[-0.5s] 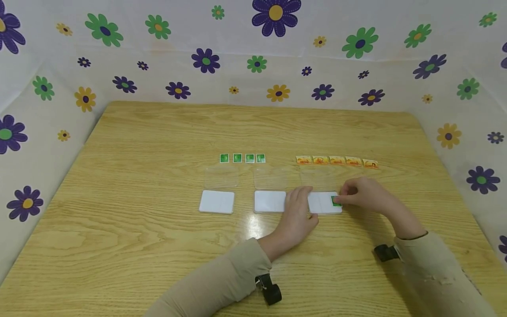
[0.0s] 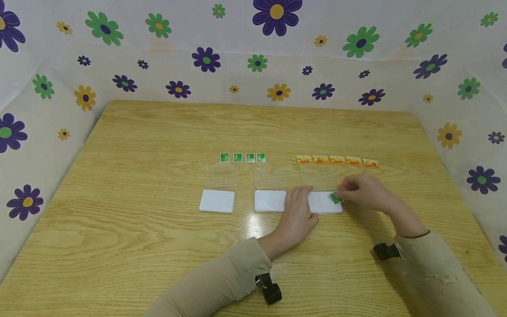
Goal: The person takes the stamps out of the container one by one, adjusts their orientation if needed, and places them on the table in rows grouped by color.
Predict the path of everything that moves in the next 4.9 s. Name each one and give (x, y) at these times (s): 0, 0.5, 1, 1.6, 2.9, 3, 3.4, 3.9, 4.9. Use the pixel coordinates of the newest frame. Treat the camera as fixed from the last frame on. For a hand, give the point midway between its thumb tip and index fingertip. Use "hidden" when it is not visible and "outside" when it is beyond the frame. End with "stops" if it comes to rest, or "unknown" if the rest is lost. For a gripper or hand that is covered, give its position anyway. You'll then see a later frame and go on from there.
green square stamp: (335, 197) (331, 177) (311, 147) (279, 136) (272, 157) stops
left hand: (313, 199) (313, 200) (312, 201) (312, 202) (312, 201) (312, 201) (312, 201) (312, 201) (305, 212)
right hand: (337, 194) (333, 176) (314, 146) (282, 136) (276, 155) (276, 155) (278, 154) (302, 158) (343, 188)

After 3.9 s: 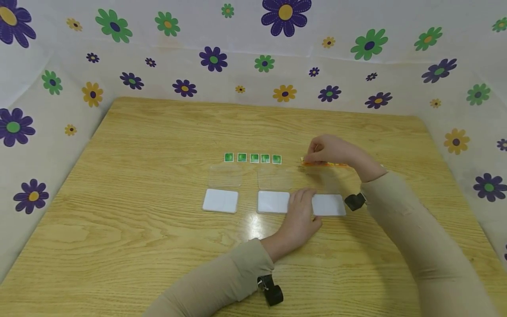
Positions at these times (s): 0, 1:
left hand: (316, 203) (309, 214)
right hand: (307, 160) (348, 190)

